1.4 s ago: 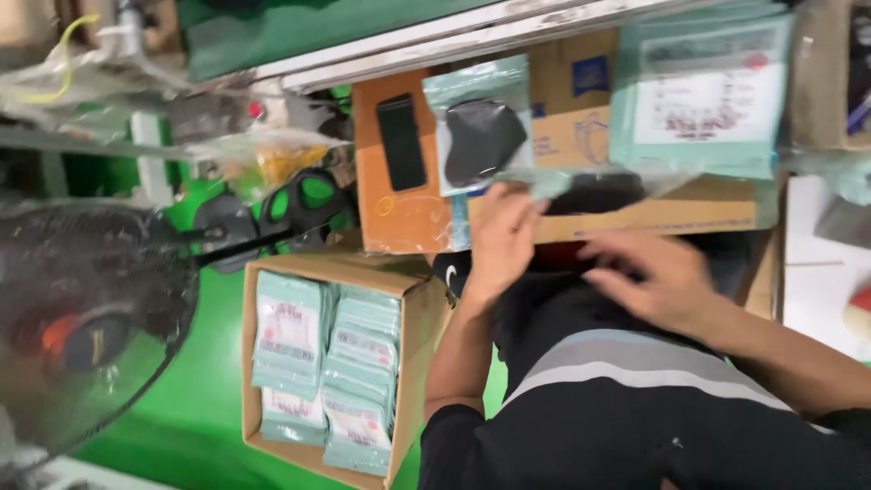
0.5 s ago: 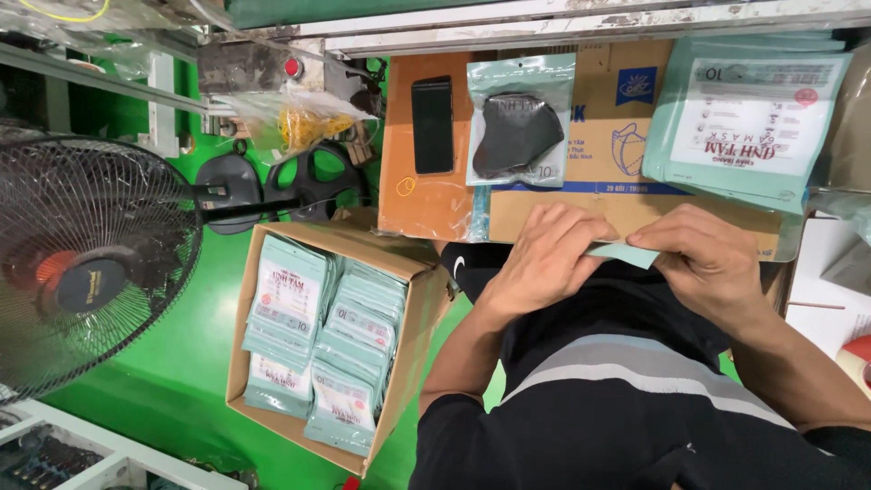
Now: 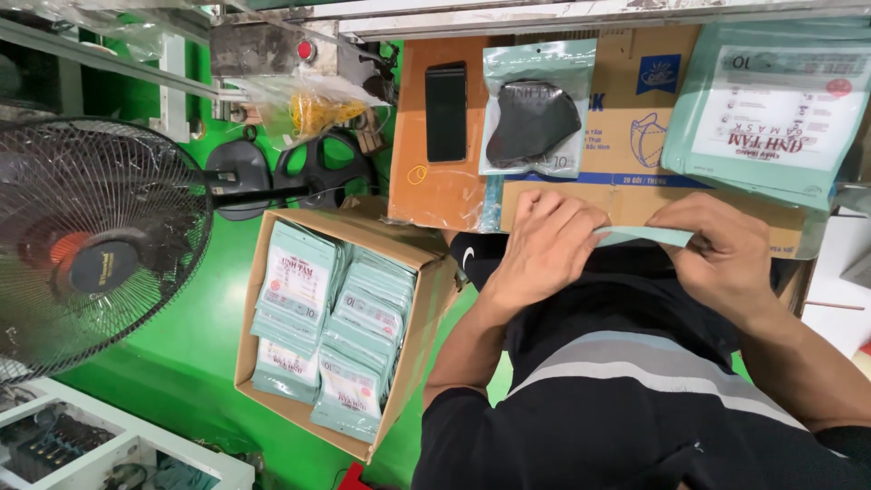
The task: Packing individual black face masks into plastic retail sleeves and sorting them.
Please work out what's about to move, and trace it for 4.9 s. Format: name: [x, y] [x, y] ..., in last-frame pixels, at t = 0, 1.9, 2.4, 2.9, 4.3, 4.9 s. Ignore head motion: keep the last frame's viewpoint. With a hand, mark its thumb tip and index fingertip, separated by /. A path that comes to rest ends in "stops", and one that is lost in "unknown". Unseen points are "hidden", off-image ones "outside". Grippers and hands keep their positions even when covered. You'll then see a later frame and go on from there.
mint packet of black masks: [640, 241] [611, 102] stops
stack of black masks: hidden outside outside [592, 44] [663, 205] [706, 147]
mint plastic retail sleeve: [769, 116] [769, 116] [769, 116] [792, 107] [705, 106] [742, 114]
left hand: [598, 235]/[603, 220] outside outside [581, 58]/[564, 19] [635, 187]/[633, 180] [621, 172]/[643, 169]

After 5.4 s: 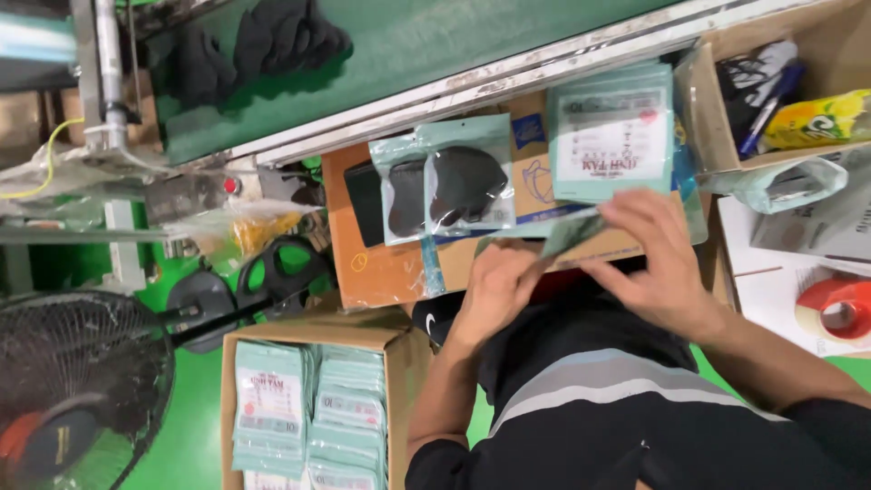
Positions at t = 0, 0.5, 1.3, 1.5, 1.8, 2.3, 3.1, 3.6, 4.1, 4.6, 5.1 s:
mint packet of black masks: [401, 191] [401, 191] [401, 191] [401, 191] [401, 191] [401, 191] [369, 185] [378, 207] stops
stack of black masks: hidden hidden hidden hidden [557, 284] [472, 183] [442, 195] [442, 210] stops
mint plastic retail sleeve: [565, 234] [561, 267] [561, 266] [560, 268] [556, 264] [470, 176] [440, 186] [441, 201] stops
stack of black masks: [288, 35] [288, 35] [288, 35] [288, 35] [288, 35] hidden hidden [294, 24] [458, 8] [474, 11] [476, 23]
left hand: [543, 260]/[541, 253] [544, 272]/[541, 249] [534, 272]/[535, 259] [530, 275]/[531, 257] [512, 276]/[513, 260] [424, 202]/[385, 187] [388, 180]/[350, 166] [303, 45]/[296, 21] [447, 42]/outside [474, 59]/[443, 1] [471, 32]/[451, 12]
right hand: [587, 269]/[593, 234] [588, 264]/[581, 249] [600, 263]/[576, 252] [602, 262]/[577, 253] [585, 252]/[575, 245] [505, 164]/[532, 127] [463, 237]/[471, 181] [548, 247]/[545, 215] [478, 55]/outside [482, 74]/outside [485, 70]/outside

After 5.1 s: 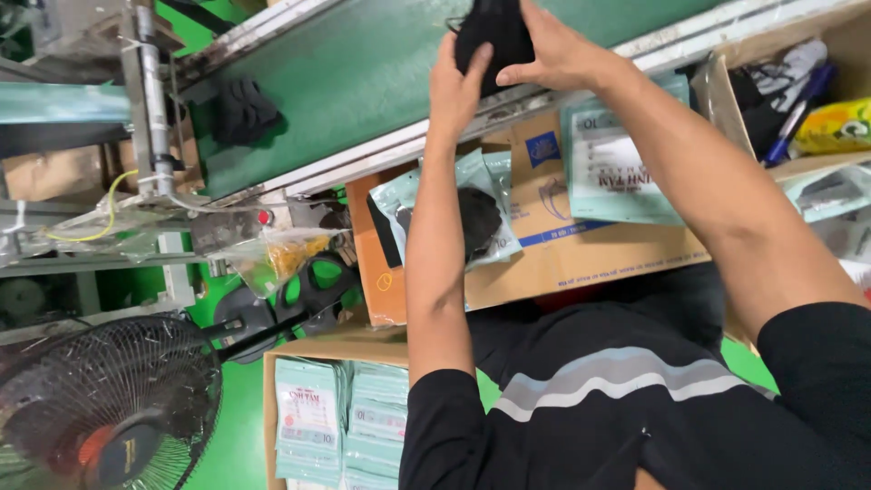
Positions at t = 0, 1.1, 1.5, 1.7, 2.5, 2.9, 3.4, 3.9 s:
stack of black masks: [493, 41] [589, 256] [603, 268] [608, 247] [592, 265] [544, 292] [537, 269] [701, 233]
mint plastic retail sleeve: [619, 163] [619, 163] [596, 185] [628, 150] [583, 190] [580, 213] [561, 211] [738, 175]
left hand: [489, 46]/[467, 27] [577, 253]/[555, 228] [593, 254]/[593, 240] [598, 239]/[583, 210] [577, 261]/[569, 244] [509, 281]/[484, 248] [507, 282]/[489, 257] [632, 252]/[638, 235]
right hand: [503, 82]/outside [627, 224]/[628, 216] [643, 197]/[637, 190] [638, 215]/[636, 210] [614, 259]/[653, 206] [548, 261]/[556, 220] [537, 274]/[543, 234] [676, 263]/[686, 222]

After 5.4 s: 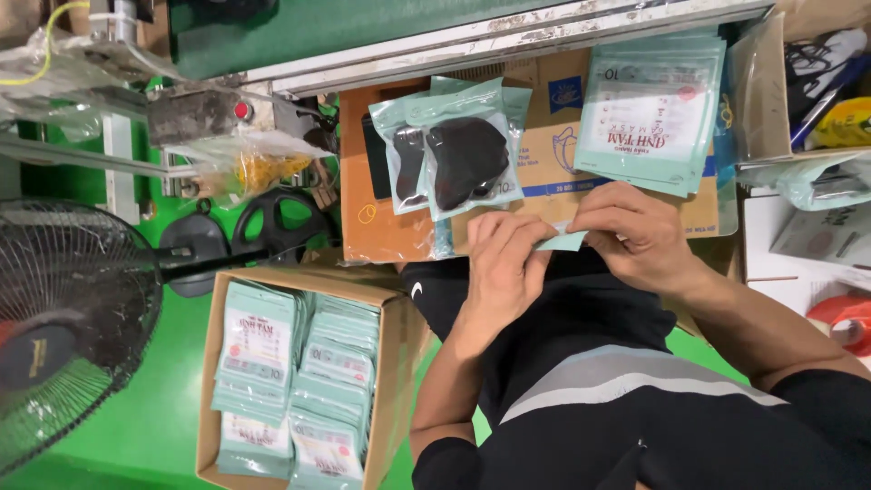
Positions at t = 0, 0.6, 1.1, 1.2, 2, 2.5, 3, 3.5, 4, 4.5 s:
stack of black masks: hidden [622, 252] [584, 222] [548, 184] [491, 117] stops
mint plastic retail sleeve: [562, 241] [634, 233] [589, 211] [551, 173] [489, 105] stops
left hand: [548, 248]/[551, 230] [558, 240]/[564, 223] [529, 197]/[521, 175] [501, 197]/[471, 163] [517, 304]/[511, 290] [526, 305]/[529, 287] [457, 372]/[469, 356] outside outside outside
right hand: [590, 230]/[579, 222] [633, 214]/[623, 206] [606, 150]/[607, 146] [577, 118]/[577, 114] [544, 299]/[545, 287] [547, 261]/[544, 248] [518, 253]/[514, 246] [602, 239]/[597, 225] [513, 3]/outside outside

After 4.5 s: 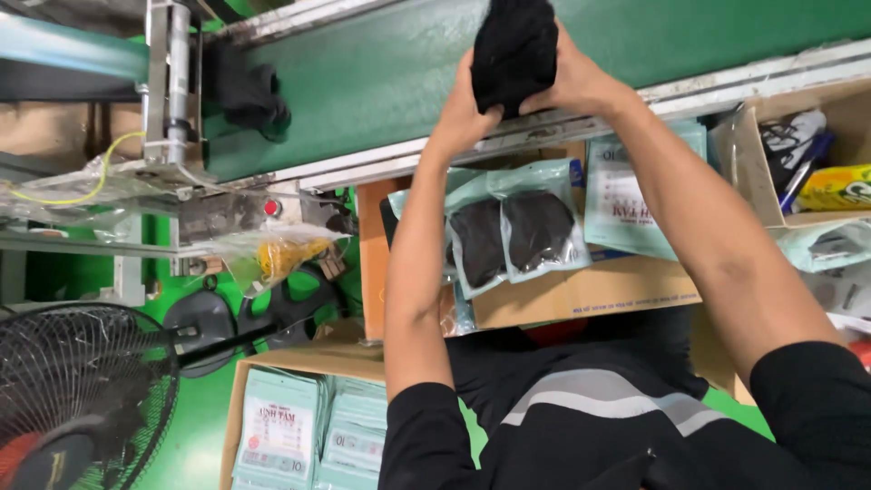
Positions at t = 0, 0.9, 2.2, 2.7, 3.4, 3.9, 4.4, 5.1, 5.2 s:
stack of black masks: [514, 52] [605, 205] [631, 317] [657, 295] hidden hidden hidden hidden hidden
mint plastic retail sleeve: [633, 191] [661, 177] [633, 209] [662, 206] [648, 316] [652, 344] [640, 332] [619, 330] [618, 327]
left hand: [497, 103]/[473, 41] [572, 199]/[562, 187] [598, 295]/[591, 274] [611, 307]/[611, 301] [638, 355]/[637, 343] [616, 363]/[617, 346] [596, 351]/[598, 336] [578, 348]/[586, 329] [578, 347]/[582, 329]
right hand: [519, 116]/[521, 16] [652, 207]/[652, 192] [638, 296]/[666, 264] [643, 289]/[646, 261] [675, 351]/[684, 324] [664, 358]/[649, 348] [639, 349]/[633, 336] [621, 344]/[606, 329] [621, 339]/[609, 328]

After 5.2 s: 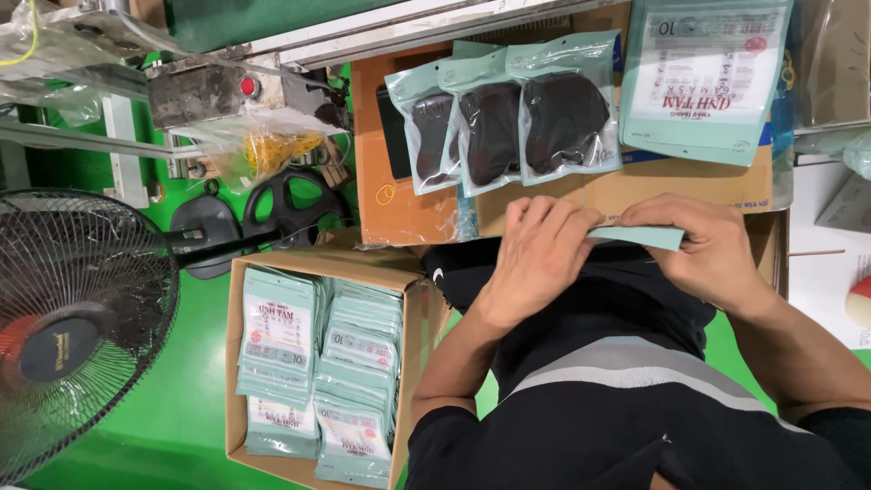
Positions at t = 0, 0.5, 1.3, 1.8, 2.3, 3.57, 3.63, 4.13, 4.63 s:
mint packet of black masks: [427, 128] [427, 128] [434, 133] [417, 133] [427, 161] stops
mint packet of black masks: hidden hidden hidden [454, 113] [456, 98] [456, 98] [456, 98] [480, 99] [462, 117]
stack of black masks: [490, 132] [490, 132] [466, 142] hidden hidden hidden hidden hidden hidden
mint plastic retail sleeve: [487, 122] [487, 122] [466, 132] [487, 112] [509, 76] hidden hidden hidden hidden
mint plastic retail sleeve: [565, 109] [565, 109] [504, 117] [509, 99] [527, 96] hidden hidden hidden hidden
stack of black masks: hidden [590, 214] [521, 133] [518, 103] [530, 145] outside outside hidden hidden
mint plastic retail sleeve: [634, 235] [594, 195] [524, 122] [520, 89] [534, 127] outside outside hidden hidden
left hand: [592, 240]/[600, 218] [523, 187]/[495, 177] [474, 145]/[426, 135] [449, 137]/[438, 123] [518, 167]/[468, 102] outside outside [489, 155]/[432, 160] [469, 145]/[431, 147]
right hand: [640, 234]/[630, 220] [630, 157]/[637, 139] [538, 142]/[588, 79] [535, 105]/[538, 100] [562, 122]/[619, 17] outside outside outside outside

